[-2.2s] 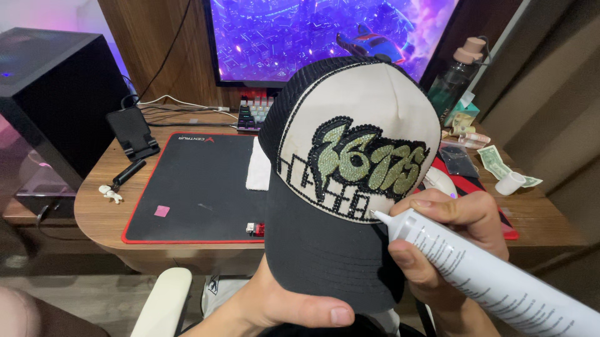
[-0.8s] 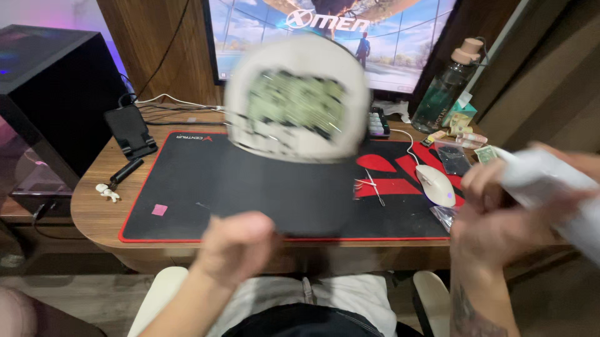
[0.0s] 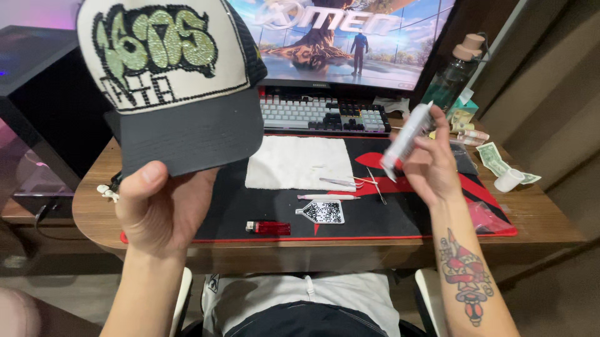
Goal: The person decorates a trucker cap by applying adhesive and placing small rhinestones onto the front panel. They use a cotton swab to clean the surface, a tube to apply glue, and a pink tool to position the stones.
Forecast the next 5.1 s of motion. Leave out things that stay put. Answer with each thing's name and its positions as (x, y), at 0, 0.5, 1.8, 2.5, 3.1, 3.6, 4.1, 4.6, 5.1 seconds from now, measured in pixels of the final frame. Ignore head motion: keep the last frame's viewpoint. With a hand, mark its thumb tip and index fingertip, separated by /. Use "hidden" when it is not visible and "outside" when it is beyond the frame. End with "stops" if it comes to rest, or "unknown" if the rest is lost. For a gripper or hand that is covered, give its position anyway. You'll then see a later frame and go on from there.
black and white trucker cap: (176, 77) (215, 93) (234, 99) (312, 151) (339, 177) (342, 179) stops
B-7000 glue tube: (406, 139) (371, 132) (374, 157) (374, 157) hidden hidden hidden hidden hidden
cotton swab: (366, 181) (366, 181) (362, 173) (413, 146) (384, 216) (381, 219) (379, 220) (380, 217) (383, 216)
left hand: (160, 166)/(161, 95) (204, 168)/(191, 97) (224, 179)/(211, 110) (311, 247)/(306, 184) (344, 306)/(359, 214) (346, 316)/(357, 210) (345, 318)/(359, 214) (346, 317)/(359, 215) (346, 317)/(357, 220)
right hand: (413, 140)/(432, 108) (362, 141)/(375, 131) (365, 177)/(363, 175) (412, 162)/(414, 149) (400, 220)/(406, 214) (394, 226)/(400, 220) (390, 224)/(396, 219) (391, 222)/(397, 216) (397, 220)/(404, 215)

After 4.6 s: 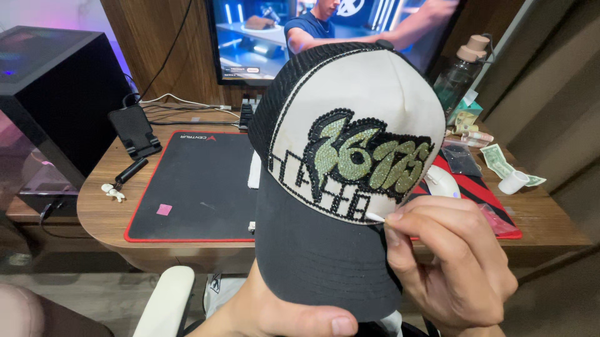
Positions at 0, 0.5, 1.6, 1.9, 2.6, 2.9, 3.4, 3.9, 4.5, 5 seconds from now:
black and white trucker cap: (342, 181) (344, 182) (343, 181) (341, 180) (342, 182) (341, 182) (341, 182) (340, 194) (346, 197) (339, 198)
cotton swab: (381, 219) (384, 218) (380, 222) (380, 216) (379, 221) (380, 220) (380, 216) (394, 210) (391, 206) (372, 209)
left hand: (346, 320)/(361, 217) (347, 320)/(359, 222) (345, 319)/(360, 215) (346, 319)/(359, 216) (345, 321)/(362, 219) (343, 320)/(359, 220) (344, 320)/(359, 214) (305, 284)/(313, 211) (246, 238)/(315, 194) (282, 287)/(307, 200)
right hand: (392, 224)/(399, 218) (398, 223)/(406, 217) (393, 228)/(398, 220) (393, 224)/(402, 215) (392, 226)/(397, 218) (393, 224)/(400, 217) (392, 223)/(399, 213) (411, 216)/(417, 210) (406, 210)/(412, 204) (386, 211)/(390, 206)

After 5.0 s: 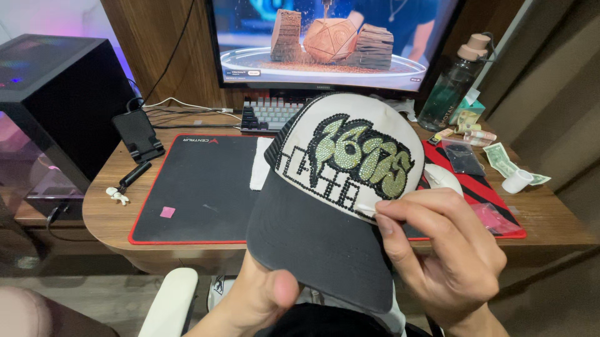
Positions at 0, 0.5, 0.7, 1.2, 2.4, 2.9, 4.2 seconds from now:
black and white trucker cap: (337, 198) (336, 199) (337, 198) (337, 200) (222, 106) (209, 98) (205, 100)
cotton swab: (372, 210) (371, 211) (374, 211) (377, 209) (369, 182) stops
left hand: (281, 288)/(307, 201) (290, 306)/(318, 206) (292, 307)/(317, 209) (297, 310)/(321, 207) (124, 164)/(187, 94) (110, 161)/(173, 87) (105, 163)/(166, 90)
right hand: (385, 212)/(389, 206) (387, 213)/(391, 209) (388, 213)/(392, 209) (391, 211)/(394, 207) (366, 170)/(365, 170) (434, 190)/(439, 165) (436, 192)/(438, 169)

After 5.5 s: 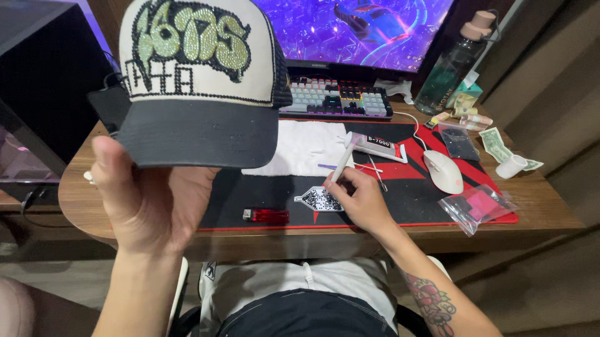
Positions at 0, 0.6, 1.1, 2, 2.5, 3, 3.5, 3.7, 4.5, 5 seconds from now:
black and white trucker cap: (202, 80) (214, 83) (273, 116) (322, 164) (325, 172) (327, 173) (328, 172) (326, 172) stops
white and pink rhinestone picker pen: (343, 161) (342, 162) (536, 83) hidden hidden hidden hidden hidden hidden hidden
left hand: (97, 145)/(158, 75) (126, 147)/(179, 92) (248, 175)/(243, 126) (309, 261)/(315, 198) (323, 270)/(333, 184) (333, 277)/(330, 175) (343, 281)/(340, 176) (340, 282)/(342, 176) (339, 279)/(342, 178) (339, 278)/(339, 174)
right hand: (327, 184)/(328, 187) (326, 187)/(327, 190) (411, 119)/(404, 117) (446, 183)/(441, 175) (402, 187)/(402, 185) (385, 187)/(386, 182) (387, 192)/(385, 188) (385, 199)/(383, 191) (378, 197)/(378, 189) (378, 198)/(377, 190)

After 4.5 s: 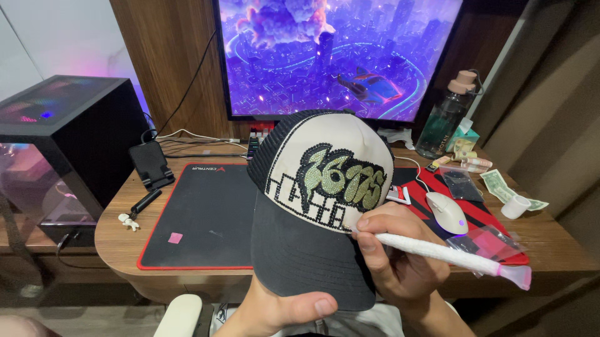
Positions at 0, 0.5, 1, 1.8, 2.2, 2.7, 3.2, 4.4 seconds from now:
black and white trucker cap: (319, 208) (319, 208) (318, 208) (319, 199) (301, 180) (281, 166) (271, 159) (285, 173)
white and pink rhinestone picker pen: (439, 253) (439, 254) (437, 253) (468, 209) (433, 167) (363, 195) (351, 203) (419, 172)
left hand: (332, 299)/(335, 215) (331, 298)/(333, 212) (332, 296)/(333, 211) (303, 276)/(299, 221) (288, 241)/(279, 190) (278, 226)/(266, 179) (267, 222)/(253, 169) (299, 234)/(282, 189)
right hand: (367, 232)/(368, 225) (367, 233)/(366, 226) (365, 233)/(364, 226) (405, 202)/(402, 201) (394, 168)/(391, 169) (343, 209)/(343, 210) (337, 224)/(337, 223) (394, 178)/(389, 179)

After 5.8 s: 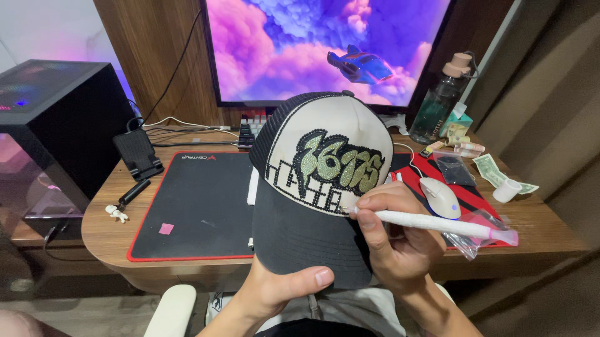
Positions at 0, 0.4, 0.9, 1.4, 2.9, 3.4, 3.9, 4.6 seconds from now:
black and white trucker cap: (319, 189) (319, 189) (320, 190) (320, 190) (313, 183) (308, 173) (311, 179) (311, 181)
white and pink rhinestone picker pen: (431, 223) (430, 223) (432, 224) (431, 227) (465, 203) (433, 205) (424, 213) (419, 211)
left hand: (329, 275)/(327, 205) (329, 274)/(329, 205) (328, 272)/(328, 205) (328, 274)/(329, 205) (303, 251)/(298, 204) (320, 262)/(315, 208) (328, 274)/(325, 209) (328, 274)/(327, 207)
right hand: (366, 209)/(367, 208) (364, 209)/(365, 208) (366, 210)/(367, 208) (364, 213)/(365, 209) (401, 190)/(402, 192) (368, 199)/(370, 191) (359, 206)/(358, 202) (356, 204)/(356, 200)

